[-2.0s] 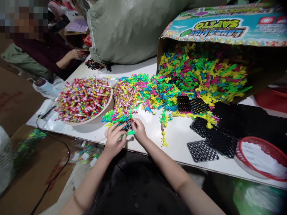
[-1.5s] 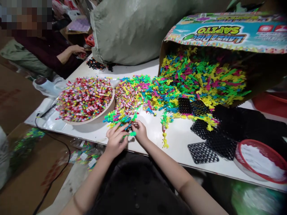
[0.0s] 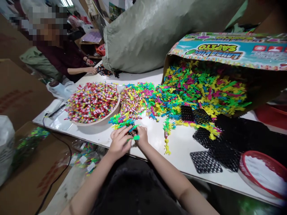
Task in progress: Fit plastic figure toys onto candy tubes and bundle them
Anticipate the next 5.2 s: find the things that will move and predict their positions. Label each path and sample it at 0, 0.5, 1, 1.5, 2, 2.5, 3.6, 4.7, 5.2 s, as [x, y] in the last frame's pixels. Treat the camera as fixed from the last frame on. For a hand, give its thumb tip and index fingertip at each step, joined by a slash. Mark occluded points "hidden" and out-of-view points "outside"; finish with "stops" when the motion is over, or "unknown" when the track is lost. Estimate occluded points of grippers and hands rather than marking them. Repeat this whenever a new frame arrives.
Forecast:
green plastic figure with blue base: [135, 138] [136, 135] [137, 138] [120, 163] [122, 165] [122, 165] [121, 167] [98, 156] [114, 162]
yellow figure on a candy tube: [167, 145] [167, 145] [167, 145] [167, 145] [167, 145] [167, 145] [167, 138] [163, 132] [139, 128]
left hand: [130, 140]/[133, 138] [132, 135]/[134, 136] [131, 139]/[134, 139] [114, 164]/[117, 164] [118, 165]/[120, 166] [118, 165]/[121, 166] [122, 173]/[121, 171] [100, 156]/[97, 156] [114, 163]/[114, 162]

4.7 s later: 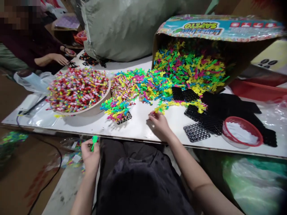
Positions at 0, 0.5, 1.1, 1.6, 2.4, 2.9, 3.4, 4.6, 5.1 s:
black grid holder filled with colorful figure toys: [117, 112] [117, 112] [118, 111] [118, 111] [117, 111] [116, 113] [116, 113] [105, 122] [105, 122]
green plastic figure with blue base: [94, 142] [112, 148] [112, 148] [112, 148] [113, 146] [113, 147] [114, 146] [115, 154] [107, 161]
yellow figure on a candy tube: [158, 110] [134, 112] [130, 112] [131, 112] [131, 111] [130, 117] [130, 117] hidden hidden
left hand: [97, 142]/[94, 142] [113, 149]/[112, 149] [112, 149]/[112, 149] [111, 150]/[111, 149] [112, 149]/[113, 148] [112, 149]/[113, 148] [112, 148]/[113, 147] [114, 155]/[115, 155] [106, 162]/[108, 162]
right hand: [149, 117]/[149, 116] [129, 117]/[130, 114] [129, 118]/[128, 117] [127, 118]/[127, 116] [127, 118]/[127, 116] [126, 121]/[127, 120] [126, 122]/[126, 121] [126, 152]/[120, 147] [144, 111]/[144, 106]

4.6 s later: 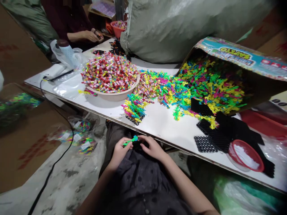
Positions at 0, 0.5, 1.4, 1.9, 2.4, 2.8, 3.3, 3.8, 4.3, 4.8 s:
green plastic figure with blue base: [131, 141] [126, 145] [120, 141] [130, 144] [128, 148] [127, 147] [128, 147] [128, 148] [129, 148] [131, 148]
candy tube with red cap: hidden hidden [157, 112] [147, 138] [144, 140] [144, 139] [144, 140] [144, 141] [145, 142] [143, 147]
blue plastic figure: hidden [164, 106] [167, 111] [169, 113] stops
left hand: [131, 142]/[131, 142] [126, 145]/[125, 146] [120, 142]/[119, 142] [130, 145]/[129, 145] [128, 149]/[128, 149] [128, 149]/[127, 149] [127, 149]/[127, 149] [127, 149]/[126, 149] [129, 149]/[127, 150] [131, 151]/[132, 143]
right hand: [143, 142]/[139, 136] [163, 112]/[162, 107] [159, 113]/[158, 109] [146, 140]/[147, 136] [144, 141]/[144, 137] [143, 141]/[144, 137] [143, 141]/[144, 137] [142, 143]/[144, 139] [142, 145]/[145, 141] [144, 149]/[144, 146]

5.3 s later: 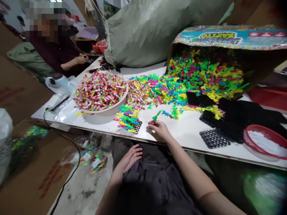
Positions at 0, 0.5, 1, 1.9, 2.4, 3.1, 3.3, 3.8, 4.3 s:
green plastic figure with blue base: [157, 115] [148, 113] [141, 115] hidden hidden hidden hidden hidden hidden
candy tube with red cap: [152, 122] [144, 120] hidden hidden hidden hidden hidden hidden hidden
blue plastic figure: [166, 113] [166, 113] [166, 113] [166, 113] [164, 114] [158, 122] stops
left hand: [135, 150]/[139, 146] [133, 149]/[138, 144] [131, 148]/[138, 143] [133, 147]/[138, 143] [137, 147]/[141, 145] [151, 151]/[154, 151] [152, 153]/[154, 152] [140, 159]/[142, 160] [113, 163]/[117, 158]
right hand: [149, 125]/[148, 123] [140, 121]/[141, 120] [142, 122]/[141, 123] [142, 123]/[141, 122] [164, 117]/[161, 113] [152, 105]/[152, 104] [148, 102]/[147, 100] [156, 107]/[157, 108] [154, 112]/[157, 111]

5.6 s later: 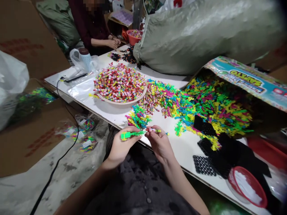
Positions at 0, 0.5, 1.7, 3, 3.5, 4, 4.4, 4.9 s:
green plastic figure: [130, 136] [137, 131] [138, 139] hidden hidden hidden hidden hidden
candy tube with red cap: [154, 130] [157, 130] [159, 133] [216, 128] [189, 133] [165, 138] [151, 150] [147, 155]
green plastic figure with blue base: hidden hidden hidden hidden hidden [156, 144] [135, 152] [134, 156]
left hand: [140, 136]/[138, 131] [141, 134]/[143, 130] [140, 139]/[143, 138] unknown
right hand: [151, 132]/[153, 128] [155, 130]/[156, 130] [158, 132]/[159, 132] [207, 128]/[200, 125] [187, 114]/[189, 113] [166, 138]/[163, 136] [150, 150]/[148, 143] [144, 155]/[142, 153]

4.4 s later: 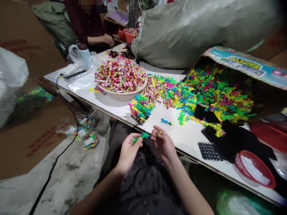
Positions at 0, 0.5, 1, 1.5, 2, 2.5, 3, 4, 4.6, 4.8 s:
candy tube with red cap: [157, 133] [154, 138] [157, 137] [154, 138] [155, 141] [155, 144] [155, 144] [151, 142] [158, 120] [159, 118]
green plastic figure with blue base: [141, 137] [141, 142] [140, 142] [138, 142] [138, 144] [139, 146] [143, 147] [140, 142] [159, 113] [165, 113]
left hand: [142, 138]/[141, 136] [143, 142]/[142, 141] [140, 143]/[142, 142] [138, 143]/[140, 142] [137, 146]/[140, 146] [139, 149]/[141, 150] [140, 149]/[142, 151] [134, 135]/[136, 127] [136, 121]/[129, 111] [135, 122]/[130, 114]
right hand: [156, 134]/[153, 128] [150, 138]/[148, 137] [155, 137]/[155, 135] [153, 138]/[153, 136] [151, 140]/[152, 140] [151, 143]/[153, 143] [152, 142]/[153, 143] [154, 143]/[152, 141] [155, 121]/[156, 121] [157, 119]/[157, 117]

